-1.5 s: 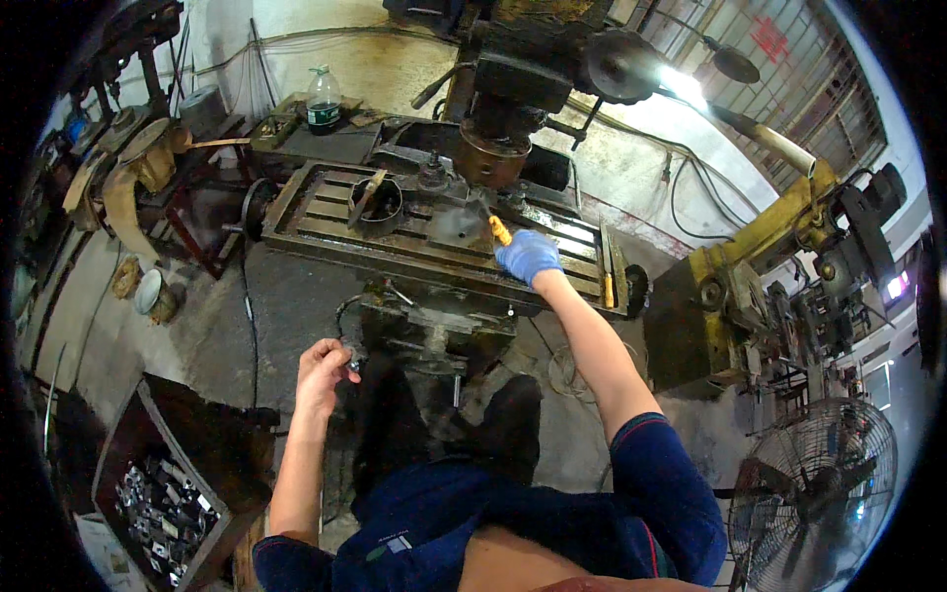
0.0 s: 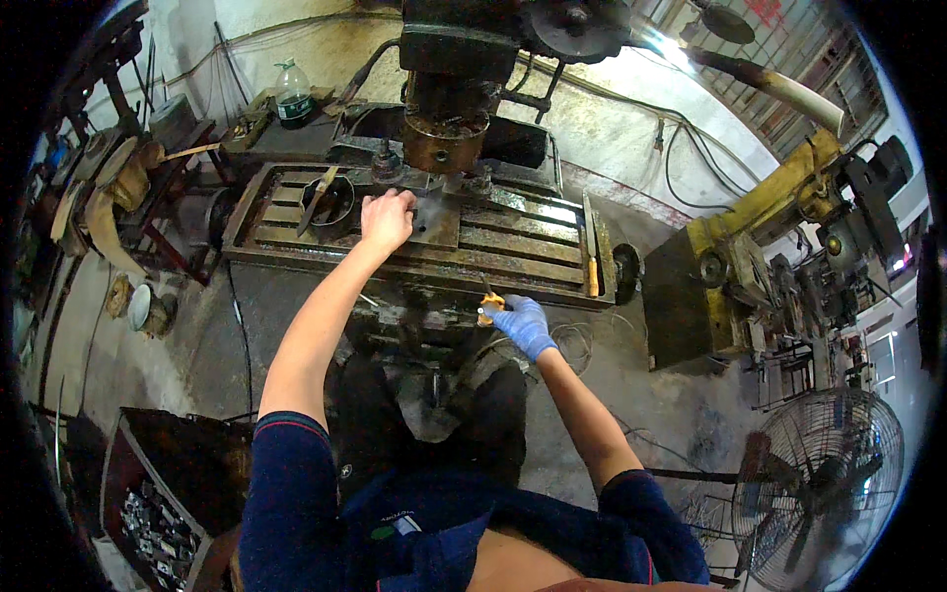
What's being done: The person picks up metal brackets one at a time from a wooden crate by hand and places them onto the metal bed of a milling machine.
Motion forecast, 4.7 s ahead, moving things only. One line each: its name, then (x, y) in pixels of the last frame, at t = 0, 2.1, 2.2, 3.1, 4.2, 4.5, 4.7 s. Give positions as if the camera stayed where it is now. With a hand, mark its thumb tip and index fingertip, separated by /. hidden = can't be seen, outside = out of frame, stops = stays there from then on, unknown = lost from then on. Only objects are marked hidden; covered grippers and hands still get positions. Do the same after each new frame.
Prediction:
long machine feed lever: (750, 74) (678, 143) (680, 145) (694, 152) (681, 142) stops
small metal bracket: (410, 201) (424, 185) (423, 185) hidden (431, 188) stops
left hand: (406, 215)/(407, 205) (427, 194)/(418, 185) (427, 195)/(418, 184) (274, 303)/(285, 268) (305, 235)/(311, 198) (302, 224)/(306, 205) (309, 217)/(311, 207)
right hand: (488, 311)/(498, 305) (763, 247)/(724, 226) (761, 246)/(722, 227) (765, 230)/(741, 192) (764, 237)/(730, 213) (770, 244)/(736, 224) (770, 243)/(738, 221)

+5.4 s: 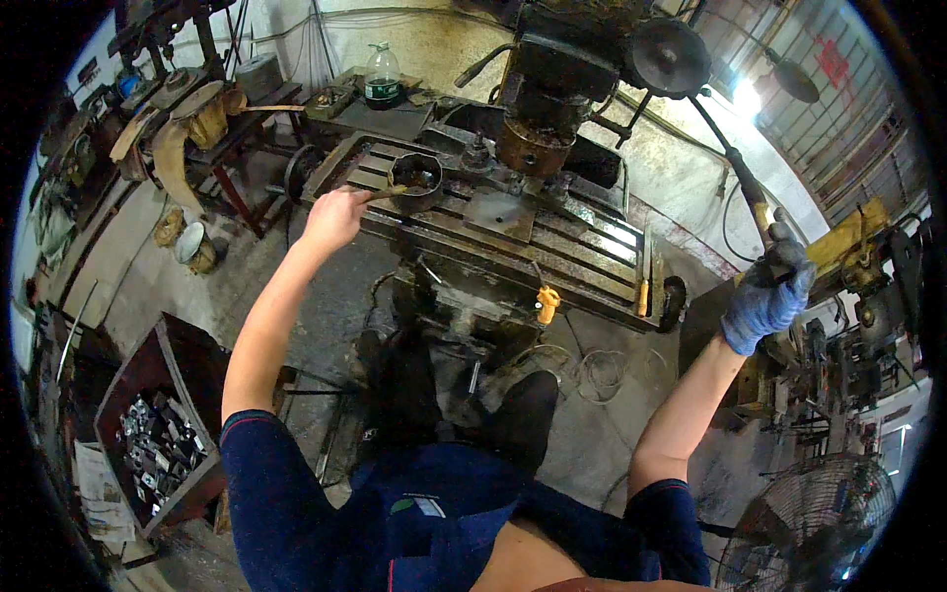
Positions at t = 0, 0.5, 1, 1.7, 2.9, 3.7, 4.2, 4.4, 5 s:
wooden-handled brush: (382, 194) (459, 182) (491, 187) (486, 197) (497, 199) (500, 188) (430, 167) (407, 162) (411, 178)
long machine feed lever: (746, 181) (743, 178) (736, 178) (724, 192) (738, 189) (777, 142) (810, 127) stops
left hand: (363, 207)/(369, 194) (444, 186)/(450, 183) (485, 189)/(487, 188) (470, 202)/(474, 200) (482, 211)/(482, 201) (487, 197)/(487, 188) (421, 184)/(422, 172) (401, 182)/(401, 168) (385, 197)/(373, 178)
right hand: (807, 271)/(780, 248) (805, 270)/(778, 253) (801, 278)/(769, 266) (771, 287)/(739, 283) (787, 280)/(758, 264) (858, 187)/(841, 172) (742, 278)/(749, 265) (594, 323)/(596, 319) (536, 311)/(538, 311)

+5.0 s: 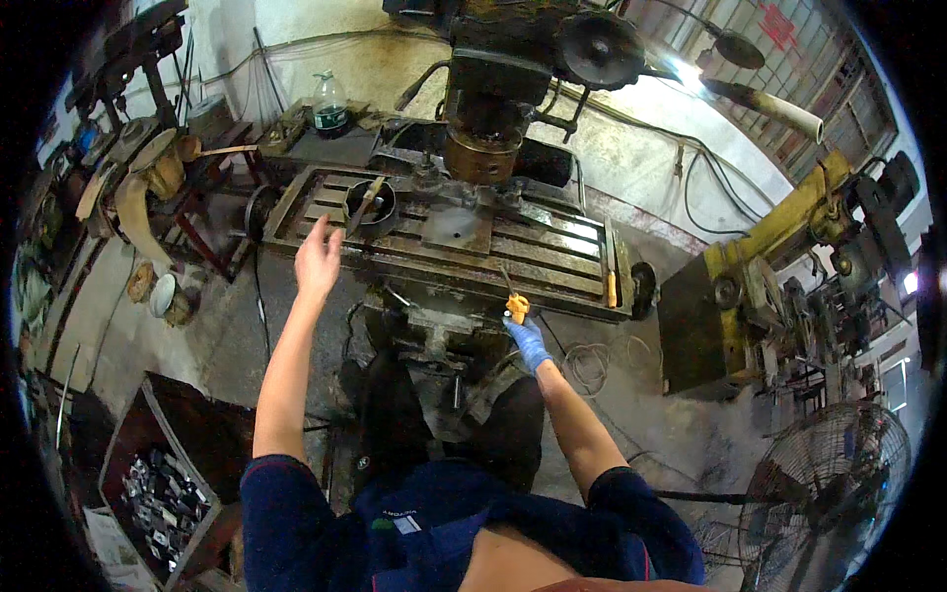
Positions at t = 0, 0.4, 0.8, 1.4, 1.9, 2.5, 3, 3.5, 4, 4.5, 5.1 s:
yellow air blow gun: (516, 303) (524, 274) (483, 233) (462, 373) (433, 378) (419, 391) (436, 388) (440, 386) (445, 392) (494, 380) (513, 309)
small metal bracket: hidden hidden hidden hidden hidden hidden hidden (148, 439) (293, 365) (422, 347) (449, 221)
left hand: (338, 232)/(325, 215) (330, 345)/(328, 330) (360, 331)/(362, 318) (409, 326)/(415, 312) (350, 328)/(357, 317) (196, 453)/(189, 434) (218, 438)/(211, 425) (160, 449)/(147, 433) (275, 380)/(283, 346) (424, 329)/(420, 329) (445, 228)/(444, 218)
right hand: (504, 319)/(507, 318) (511, 307)/(528, 294) (487, 260)/(505, 261) (477, 402)/(500, 396) (458, 404)/(471, 398) (448, 413)/(463, 406) (460, 414)/(466, 403) (462, 411)/(468, 402) (463, 420)/(463, 401) (512, 401)/(527, 393) (512, 327)/(519, 320)

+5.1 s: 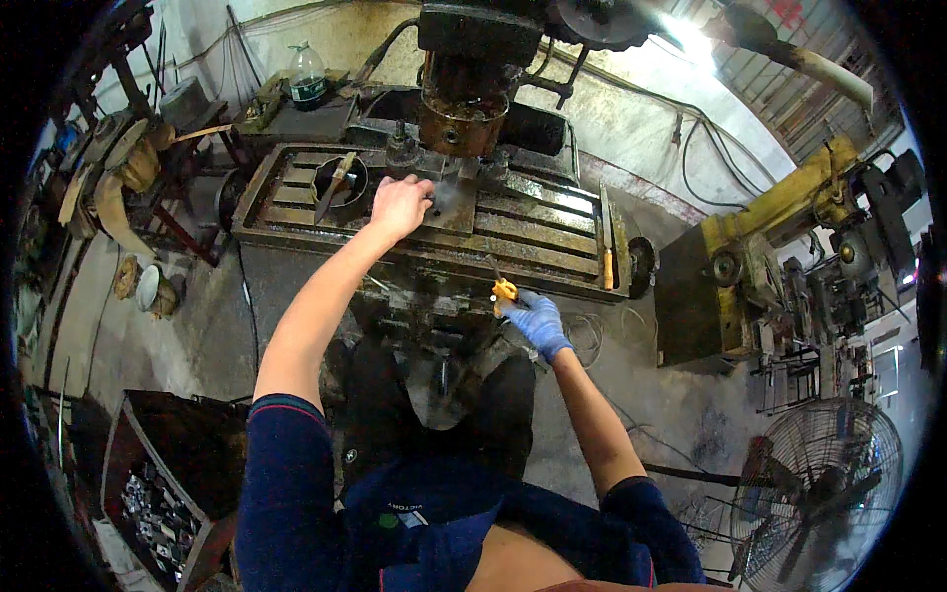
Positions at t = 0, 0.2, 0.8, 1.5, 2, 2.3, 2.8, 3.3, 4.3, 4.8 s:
long machine feed lever: (792, 56) (792, 56) (792, 56) (725, 129) (723, 127) (717, 134) (723, 131) (722, 128) (715, 139) (714, 134)
small metal bracket: (431, 195) (436, 186) (441, 170) stops
left hand: (427, 203)/(425, 192) (433, 195)/(433, 185) (444, 178)/(432, 164) (443, 179)/(428, 174) (443, 177)/(427, 175) (443, 177)/(426, 177) (443, 176)/(431, 173) (442, 175)/(429, 173) (441, 176)/(432, 169) (441, 176)/(425, 175)
right hand: (502, 308)/(510, 300) (520, 334)/(524, 323) (697, 240)/(699, 226) (809, 230)/(791, 193) (804, 213)/(779, 183) (797, 226)/(769, 194) (796, 217)/(775, 188) (796, 214)/(775, 188) (789, 219)/(761, 202) (785, 210)/(768, 181)

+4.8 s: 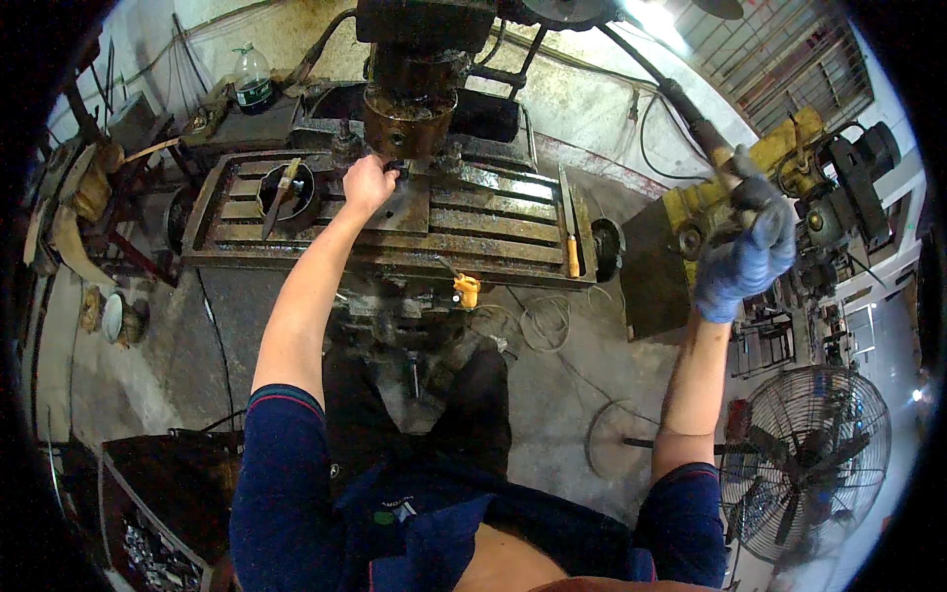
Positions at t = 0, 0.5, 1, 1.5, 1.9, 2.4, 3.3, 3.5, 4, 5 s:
long machine feed lever: (695, 123) (707, 115) (703, 122) (691, 140) (680, 136) (670, 143) (672, 150) (678, 154) (704, 144) (785, 50)
left hand: (396, 172)/(380, 172) (400, 171)/(379, 172) (398, 171)/(379, 175) (385, 182)/(379, 168) (206, 292)/(211, 259) (128, 519)/(114, 498) (176, 496)/(161, 472) (179, 500)/(164, 471) (189, 528)/(173, 504) (295, 376)/(280, 349)
right hand: (774, 205)/(753, 173) (787, 190)/(763, 160) (777, 204)/(749, 175) (754, 227)/(724, 203) (733, 225)/(712, 200) (705, 207)/(696, 191) (708, 233)/(685, 211) (709, 228)/(691, 204) (764, 209)/(739, 178) (526, 289)/(525, 290)

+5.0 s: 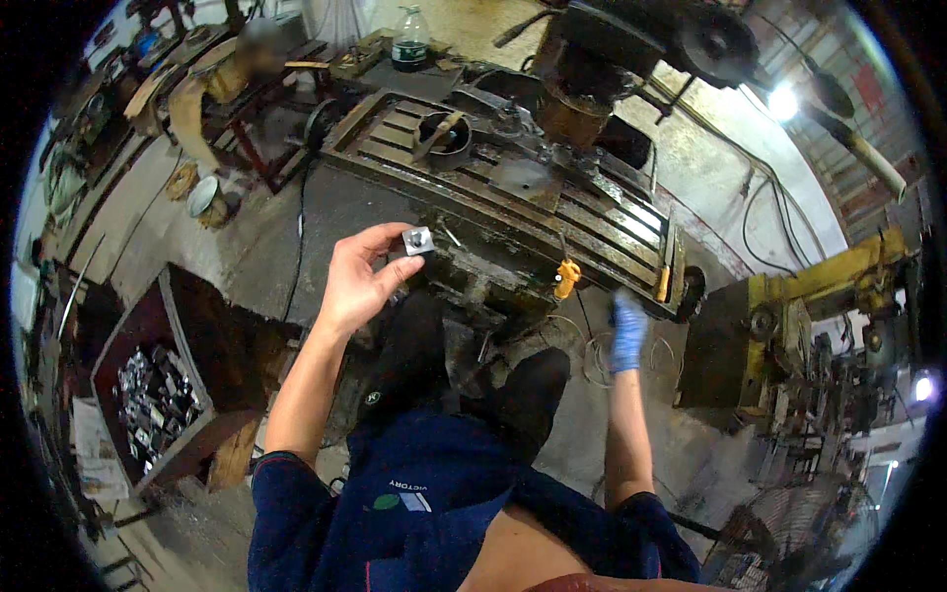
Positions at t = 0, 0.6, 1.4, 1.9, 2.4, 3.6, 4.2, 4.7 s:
yellow air blow gun: (568, 272) (587, 269) (569, 196) (543, 311) (577, 217) (568, 275) stops
long machine feed lever: (849, 141) (849, 141) (849, 141) (849, 141) (849, 141) (849, 141) (858, 124) (805, 169)
small metal bracket: (419, 240) (391, 277) (360, 292) (470, 250) (527, 165) (547, 161) stops
left hand: (419, 263)/(416, 236) (398, 257)/(393, 259) (350, 278)/(350, 283) (485, 230)/(471, 238) (534, 172)/(522, 161) (545, 169)/(546, 159) (544, 161)/(545, 146) (540, 162)/(528, 155)
right hand: (618, 297)/(616, 298) (570, 282)/(584, 272) (566, 221)/(587, 233) (550, 342)/(572, 344) (579, 244)/(594, 254) (623, 346)/(624, 346) unknown

